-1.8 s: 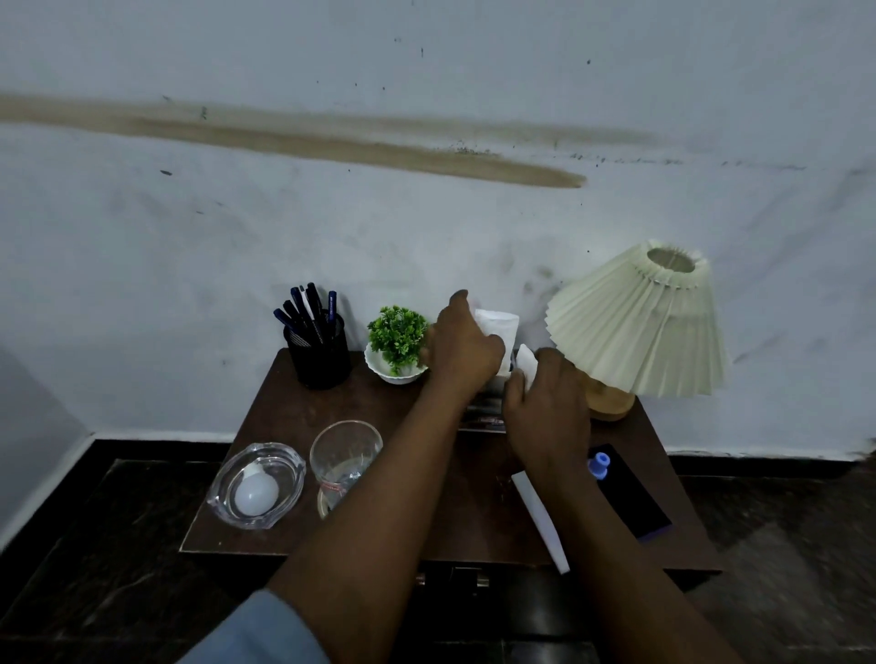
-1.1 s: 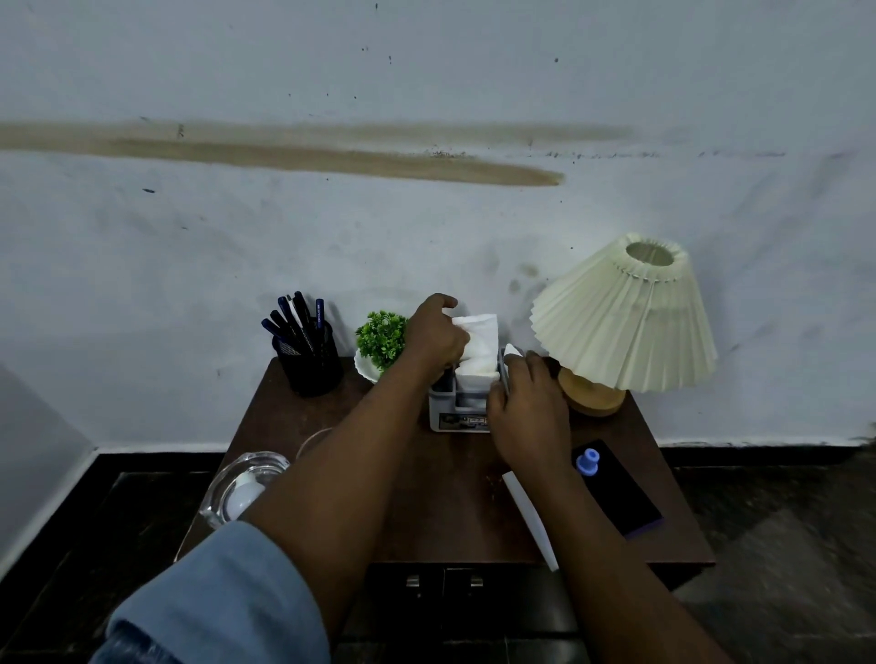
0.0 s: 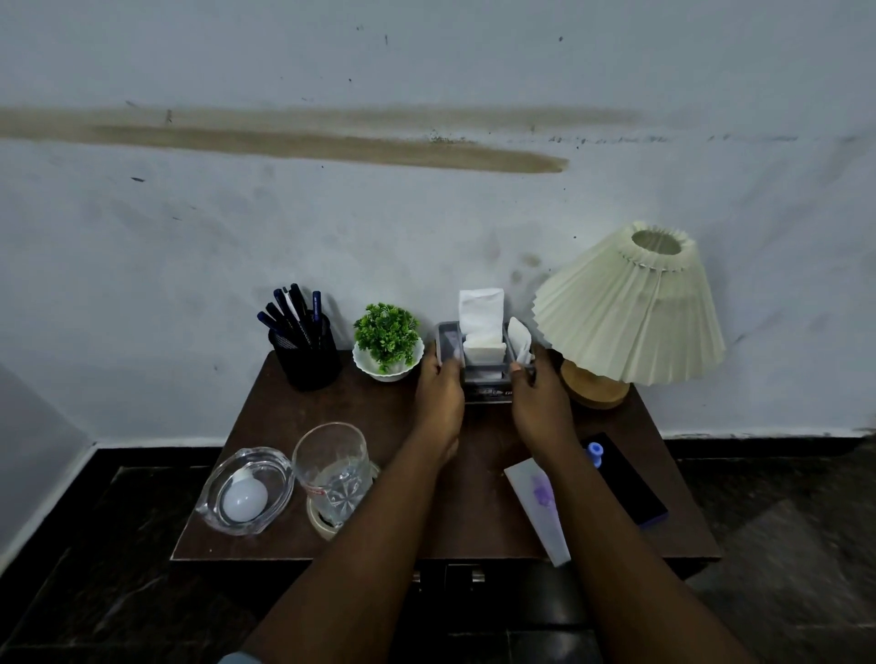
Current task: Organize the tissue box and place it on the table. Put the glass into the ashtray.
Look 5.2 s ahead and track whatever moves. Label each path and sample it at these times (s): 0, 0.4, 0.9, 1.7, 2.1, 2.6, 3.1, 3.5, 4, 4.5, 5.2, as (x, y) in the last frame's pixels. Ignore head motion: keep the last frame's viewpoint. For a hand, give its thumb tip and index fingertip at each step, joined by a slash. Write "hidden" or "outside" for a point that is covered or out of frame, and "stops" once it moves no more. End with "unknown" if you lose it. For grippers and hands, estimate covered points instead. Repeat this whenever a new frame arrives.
clear drinking glass: (333, 471) (333, 471) (333, 471) (333, 471) (335, 479) (336, 465) (424, 384) (458, 378) (412, 364) (273, 412) (218, 463)
white light bulb: (244, 497) (244, 497) (244, 497) (244, 497) (244, 497) (256, 483) (352, 461) (431, 484) (416, 489) stops
left hand: (458, 365)/(458, 341) (459, 362)/(464, 333) (464, 341)/(454, 347) (172, 476)/(206, 464) (211, 509)/(210, 469) (278, 482)/(225, 469) (362, 476)/(343, 448) (445, 498)/(416, 470) (270, 443)/(232, 435) (272, 543)/(221, 467) (254, 537)/(236, 450)
right hand: (516, 363)/(525, 337) (517, 359)/(524, 336) (521, 356)/(528, 348) (359, 491)/(399, 421) (324, 534)/(364, 439) (311, 490)/(344, 443) (390, 381)/(439, 356) (424, 382)/(474, 350) (379, 367)/(428, 346) (237, 445)/(287, 399) (198, 493)/(223, 428)

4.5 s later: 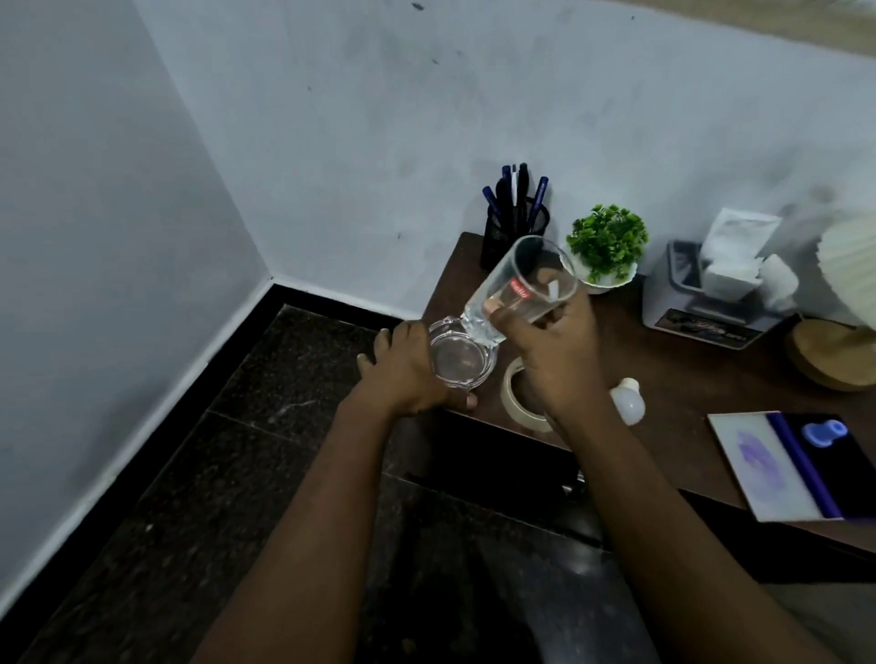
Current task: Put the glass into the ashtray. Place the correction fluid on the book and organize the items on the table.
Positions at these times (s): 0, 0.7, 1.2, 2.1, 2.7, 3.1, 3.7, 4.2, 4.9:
clear drinking glass: (520, 289) (463, 321) stops
white and blue ink pad case: (802, 465) (802, 465) (802, 465) (789, 465) (775, 457) (760, 454) (712, 428) (768, 439) (761, 437)
small blue correction fluid bottle: (824, 433) (824, 433) (824, 433) (824, 433) (824, 433) (824, 433) (756, 404) (845, 418) (833, 418)
left hand: (480, 406)/(426, 327) (478, 396)/(443, 316) (467, 363)/(417, 258) (815, 487)/(772, 435) (797, 448)/(789, 448) (788, 428)/(788, 426) (703, 397)/(714, 395) (784, 421)/(781, 403) (779, 546)/(792, 478)
right hand: (488, 310)/(527, 280) (441, 343)/(474, 291) (551, 337)/(573, 284) outside (844, 431)/outside (812, 428)/(829, 434) (738, 405)/(752, 386) (852, 413)/(862, 422) (828, 413)/(833, 406)

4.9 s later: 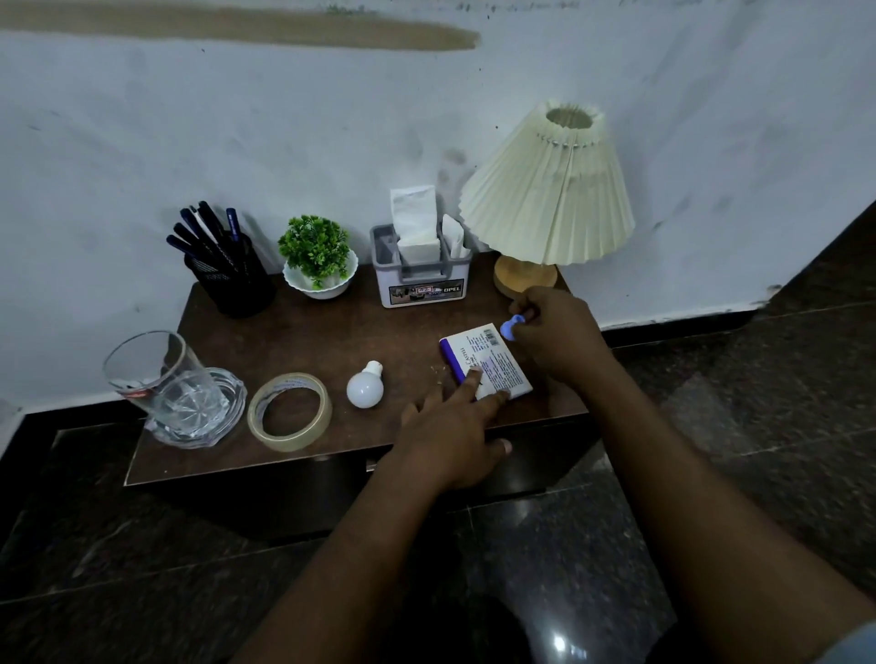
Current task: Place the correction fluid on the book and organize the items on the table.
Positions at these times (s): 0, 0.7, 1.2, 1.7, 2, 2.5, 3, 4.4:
small blue correction fluid bottle: (512, 327) (480, 350) (476, 361) (478, 357) stops
left hand: (508, 445)/(508, 385) (491, 441)/(490, 388) (486, 420)/(478, 373) (343, 370)/(335, 323) (319, 372)/(305, 313) (363, 368)/(340, 301) (365, 331)/(335, 280) (330, 323)/(322, 319)
right hand: (508, 325)/(511, 318) (481, 352)/(476, 342) (474, 345)/(465, 322) (429, 333)/(431, 290) (400, 346)/(400, 293) (490, 329)/(515, 300) (491, 305)/(494, 286) (509, 320)/(500, 275)

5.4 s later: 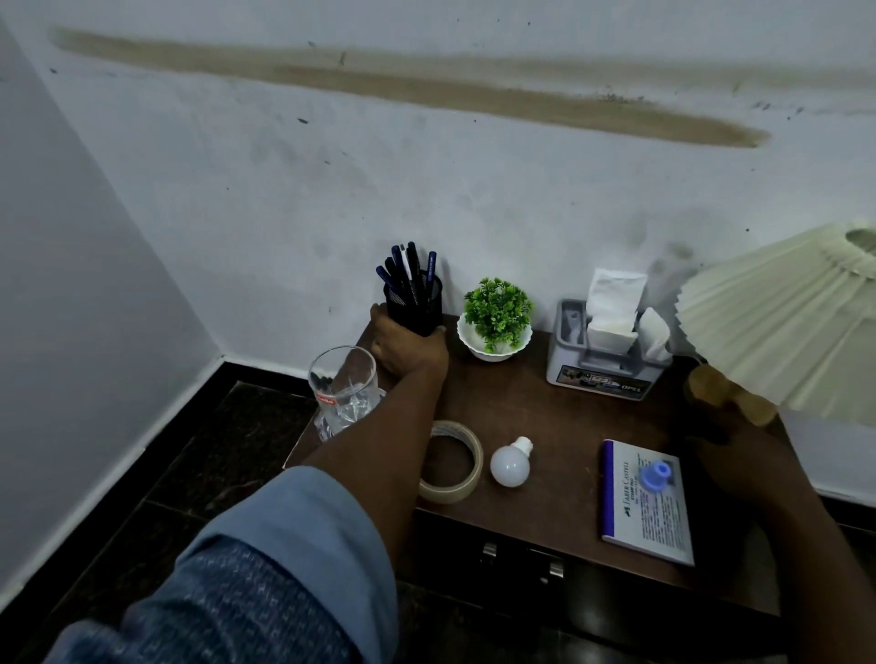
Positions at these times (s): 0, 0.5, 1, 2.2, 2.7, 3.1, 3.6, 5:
grey tissue box with tissues: (608, 353) (608, 353) (608, 353) (608, 353) (599, 350) (601, 350) (600, 349) (518, 326)
small green plant in white pot: (495, 318) (495, 318) (497, 304) (495, 312) (496, 318) (496, 318) (497, 315) (472, 334)
left hand: (442, 327)/(374, 308) (440, 330)/(364, 315) (548, 343)/(539, 327) (536, 362)/(531, 370) (557, 374)/(564, 368) (557, 370)/(556, 379) (533, 361)/(463, 283) (479, 376)/(448, 374)
right hand: (686, 440)/(690, 411) (684, 438)/(690, 408) (675, 437)/(694, 389) (694, 419)/(700, 416) (627, 401)/(640, 357) (627, 406)/(641, 361) (614, 377)/(647, 319) (505, 364)/(532, 307)

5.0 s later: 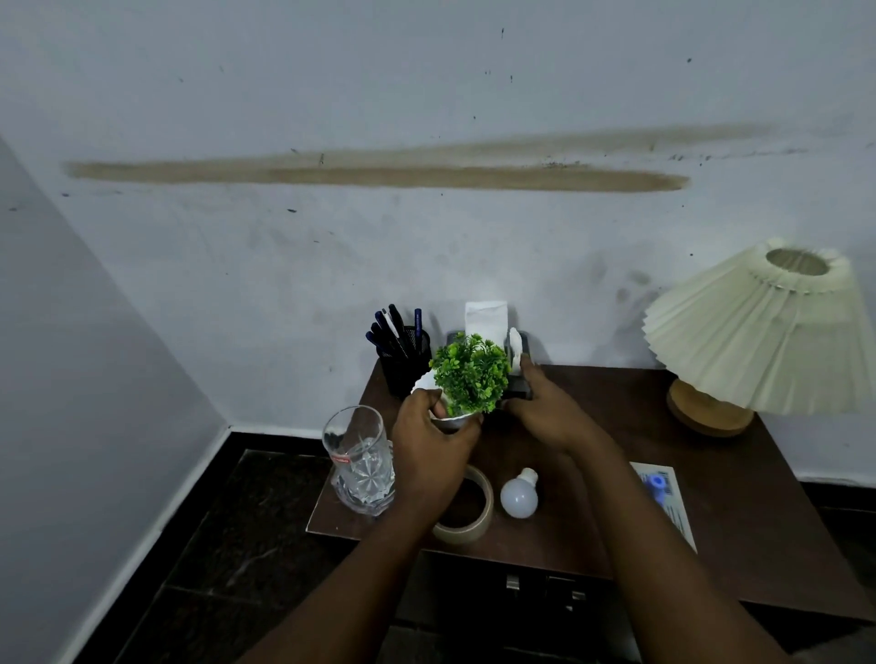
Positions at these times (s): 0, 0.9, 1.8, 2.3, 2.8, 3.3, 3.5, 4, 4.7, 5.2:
small green plant in white pot: (465, 379) (590, 386) (605, 361) stops
left hand: (478, 417)/(449, 419) (587, 425)/(563, 418) (638, 394)/(583, 337) (631, 404)/(582, 335) (637, 419)/(567, 338) (500, 393)/(444, 368) (498, 408)/(441, 371) (483, 396)/(454, 377) (413, 371)/(403, 360) (446, 392)/(431, 378)
right hand: (500, 401)/(517, 345) (627, 405)/(611, 379) (634, 408)/(621, 364) (637, 415)/(618, 376) (645, 411)/(619, 388) (635, 443)/(643, 443) (644, 438)/(649, 433) (623, 440)/(627, 442) (618, 440)/(623, 436) (642, 463)/(641, 431)

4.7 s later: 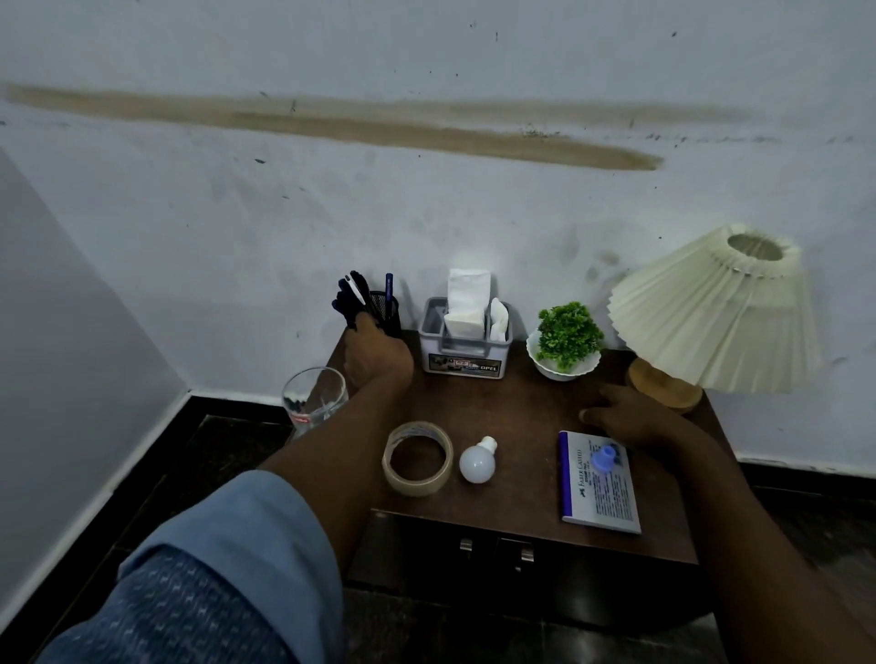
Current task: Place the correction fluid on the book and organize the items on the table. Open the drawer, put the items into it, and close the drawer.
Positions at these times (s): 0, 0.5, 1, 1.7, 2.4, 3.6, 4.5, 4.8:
black pen holder with pens: (372, 311) (370, 322) (372, 330) stops
dark cabinet door with latch: (602, 586) (602, 586) (602, 586) (612, 616) outside outside outside outside
dark cabinet door with latch: (418, 559) (418, 559) (418, 559) (418, 559) (418, 559) (418, 559) (422, 553) (365, 562)
left hand: (380, 338)/(372, 327) (412, 359)/(398, 343) (450, 568)/(451, 546) (530, 588)/(555, 565) outside outside/(713, 652) (394, 625)/(413, 534) (436, 611)/(408, 532)
right hand: (576, 413)/(581, 410) (596, 433)/(598, 404) (592, 637)/(583, 576) (523, 601)/(526, 590) (628, 615)/(670, 622) outside (451, 555)/(478, 527) (424, 655)/(449, 644)

